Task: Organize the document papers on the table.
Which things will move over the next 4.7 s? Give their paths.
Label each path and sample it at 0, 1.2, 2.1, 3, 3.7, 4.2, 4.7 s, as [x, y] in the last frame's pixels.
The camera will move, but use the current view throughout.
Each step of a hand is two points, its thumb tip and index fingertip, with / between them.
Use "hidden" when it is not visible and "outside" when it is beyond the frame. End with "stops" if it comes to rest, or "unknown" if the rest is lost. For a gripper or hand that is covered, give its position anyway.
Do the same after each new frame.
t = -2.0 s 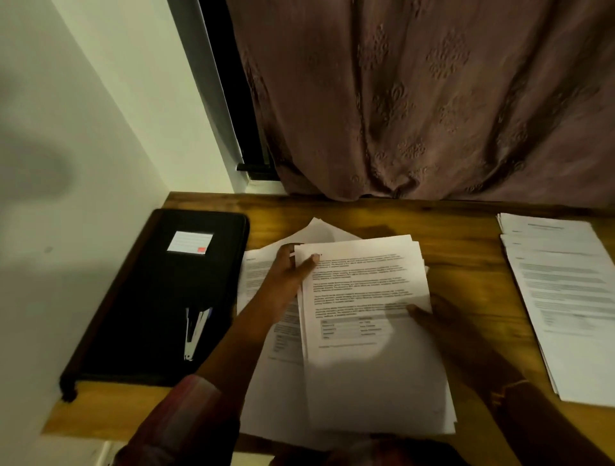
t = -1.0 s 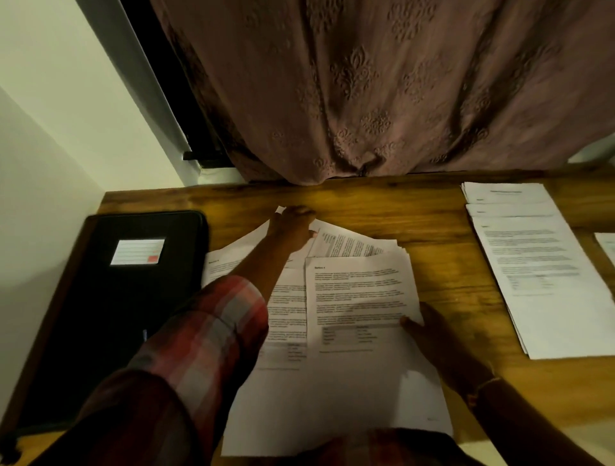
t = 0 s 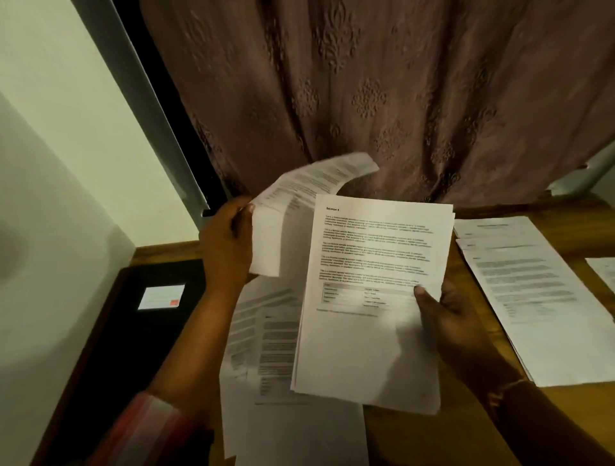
stack of printed pages: [373, 298] [371, 293] [446, 281] [459, 321] [610, 333] [600, 329] outside
printed sheet: [293, 211] [284, 260] hidden hidden hidden hidden hidden
printed sheet: [604, 272] [604, 272] [604, 272] [604, 272] [604, 272] [604, 272] outside
left hand: [250, 208]/[252, 199] [259, 299]/[263, 290] [377, 313]/[372, 287] [392, 332]/[383, 309] [519, 347]/[501, 332] [513, 342]/[495, 333] outside
right hand: [419, 291]/[412, 271] [418, 282]/[410, 260] [484, 295]/[494, 273] [500, 320]/[499, 311] outside [603, 336]/[603, 325] outside

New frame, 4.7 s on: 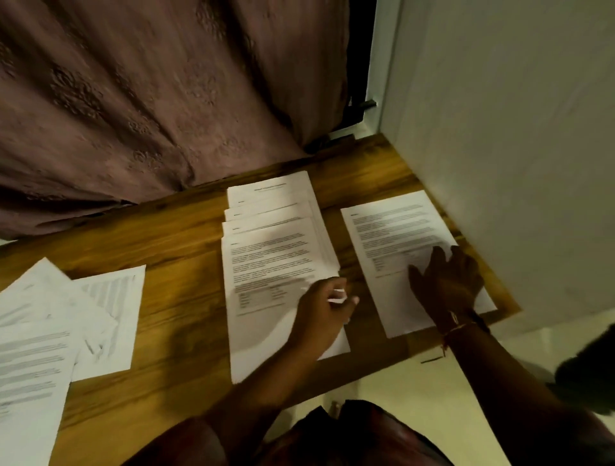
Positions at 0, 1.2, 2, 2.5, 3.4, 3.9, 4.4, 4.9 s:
printed sheet: [408, 259] [394, 259] [321, 239] [282, 240] [116, 363] [102, 398] [79, 401] [73, 396]
printed sheet: [29, 394] [29, 394] [29, 394] [29, 394] [29, 394] [31, 401] [25, 399] outside
left hand: [359, 302]/[349, 281] [374, 264]/[365, 243] [263, 269]/[254, 229] [219, 278]/[210, 240] [15, 417]/[11, 399] outside outside outside
right hand: [414, 271]/[439, 262] [410, 273]/[441, 264] [377, 224]/[373, 212] [334, 217]/[330, 208] [127, 332]/[131, 325] [102, 376]/[107, 369] [82, 377]/[88, 373] [70, 372]/[81, 364]

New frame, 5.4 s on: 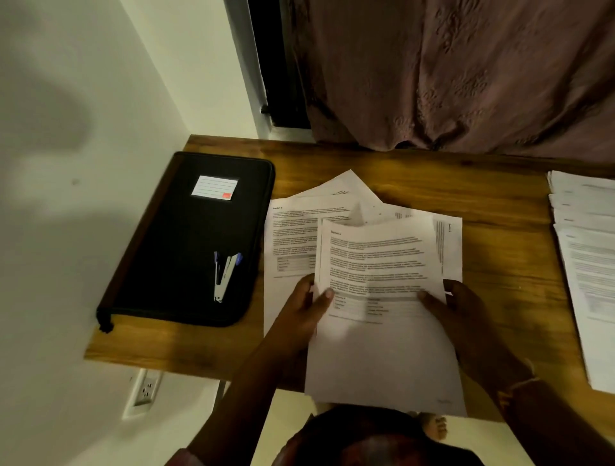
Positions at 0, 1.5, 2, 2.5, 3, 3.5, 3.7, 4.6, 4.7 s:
printed sheet: [382, 309] [495, 323] [491, 330] [501, 342] [534, 324] [546, 313] [535, 312] [491, 306] [488, 303]
printed sheet: [444, 240] [444, 240] [444, 240] [425, 231] [415, 236] [434, 281] [434, 288] [410, 284] [407, 282]
printed sheet: [348, 187] [348, 187] [348, 187] [348, 187] [377, 202] [498, 216] stops
left hand: [334, 295]/[334, 279] [393, 269]/[400, 250] [393, 269]/[402, 258] [394, 267]/[407, 254] [408, 264]/[409, 248] [506, 356]/[504, 333] [505, 360]/[511, 336] [406, 298]/[375, 276] [405, 297]/[376, 274]
right hand: [421, 293]/[423, 282] [547, 317]/[535, 310] [546, 329]/[534, 323] [554, 334]/[542, 322] [592, 315]/[578, 300] [598, 309]/[582, 294] [579, 302]/[565, 285] [538, 293]/[532, 279] [533, 292]/[527, 280]

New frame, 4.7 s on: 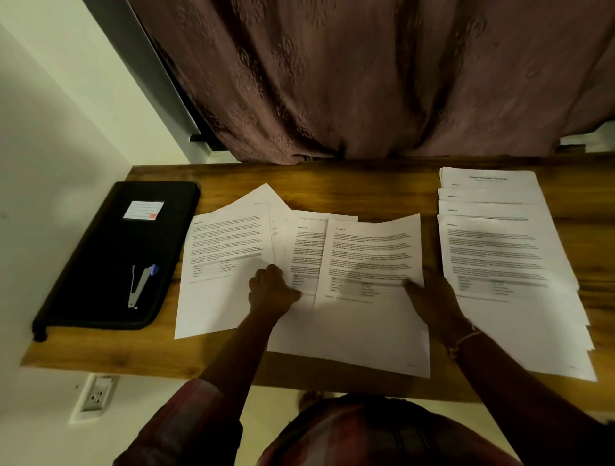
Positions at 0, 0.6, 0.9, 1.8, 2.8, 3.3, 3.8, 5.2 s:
printed sheet: [371, 291] [348, 289] [347, 290] [403, 269] [389, 298] [386, 302] [369, 293] [366, 237]
printed sheet: [274, 208] [274, 208] [274, 208] [286, 249] [296, 256] [298, 255] [297, 255] [287, 171]
left hand: [300, 292]/[278, 273] [315, 286]/[294, 275] [313, 291]/[295, 275] [311, 291]/[304, 270] [327, 301]/[318, 267] [325, 301]/[308, 267] [311, 268]/[286, 253] [298, 216]/[310, 212]
right hand: [404, 277]/[405, 267] [379, 276]/[387, 267] [377, 279]/[388, 268] [430, 244]/[429, 230] [409, 271]/[408, 258] [410, 279]/[409, 265] [397, 277]/[396, 265] [411, 225]/[416, 202]

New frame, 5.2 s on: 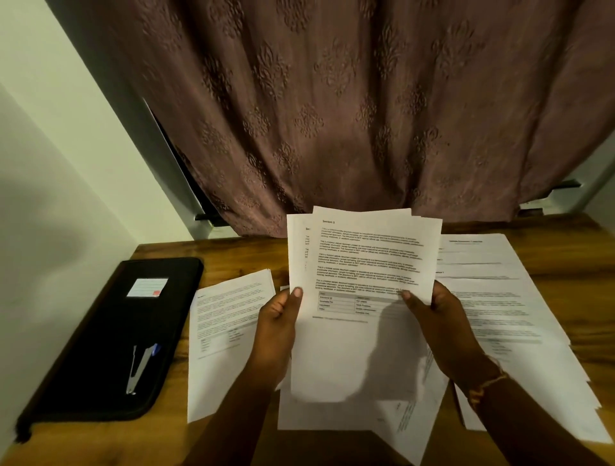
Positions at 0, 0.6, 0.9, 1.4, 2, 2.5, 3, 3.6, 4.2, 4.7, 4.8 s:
printed sheet: [365, 306] [369, 302] [365, 306] [360, 310] [385, 376] [375, 376] [374, 375] [336, 349] [320, 315] [323, 297] [358, 307]
printed sheet: hidden [287, 259] [287, 259] [287, 259] [304, 323] [303, 323] [306, 314] hidden hidden hidden hidden
left hand: [302, 290]/[313, 285] [302, 292]/[303, 279] [304, 296]/[309, 287] [308, 298]/[300, 281] [320, 360]/[296, 334] [315, 350]/[305, 329] [322, 342]/[313, 322] [285, 338]/[282, 319] [279, 334]/[273, 303] [296, 318]/[290, 291] [322, 320]/[315, 296]
right hand: [404, 292]/[406, 270] [411, 295]/[409, 278] [405, 296]/[404, 279] [396, 302]/[398, 280] [408, 356]/[408, 336] [397, 357]/[402, 342] [395, 356]/[399, 341] [356, 324]/[357, 313] [347, 325]/[358, 305] [380, 317]/[389, 299] [410, 318]/[422, 298]

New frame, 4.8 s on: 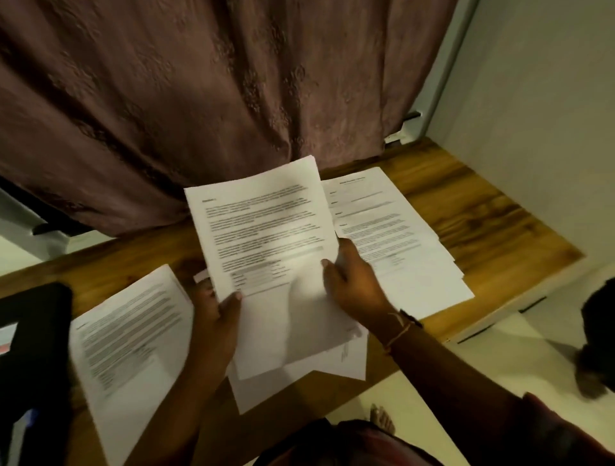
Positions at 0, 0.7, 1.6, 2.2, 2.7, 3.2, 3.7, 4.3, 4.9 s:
printed sheet: [274, 267] [397, 277] [399, 271] [404, 264] stops
printed sheet: [264, 389] [264, 389] [264, 389] [257, 310] [240, 337] [120, 371] [112, 371] [133, 363] [139, 363]
printed sheet with bold title: hidden hidden hidden hidden [234, 259] [255, 333] [262, 329] [271, 309] [271, 314]
left hand: [240, 293]/[225, 272] [376, 290]/[367, 278] [364, 286]/[344, 274] [238, 342]/[206, 322] [233, 379]/[216, 353] [241, 387]/[227, 355] [238, 381]/[227, 343] [252, 372]/[236, 333] [256, 370]/[235, 331]
right hand: [323, 259]/[329, 237] [433, 266]/[435, 250] [416, 255]/[421, 237] [280, 327]/[284, 295] [280, 324]/[294, 294] [281, 314]/[295, 290] [275, 311]/[290, 294] [291, 263]/[294, 264] [294, 282]/[299, 270]

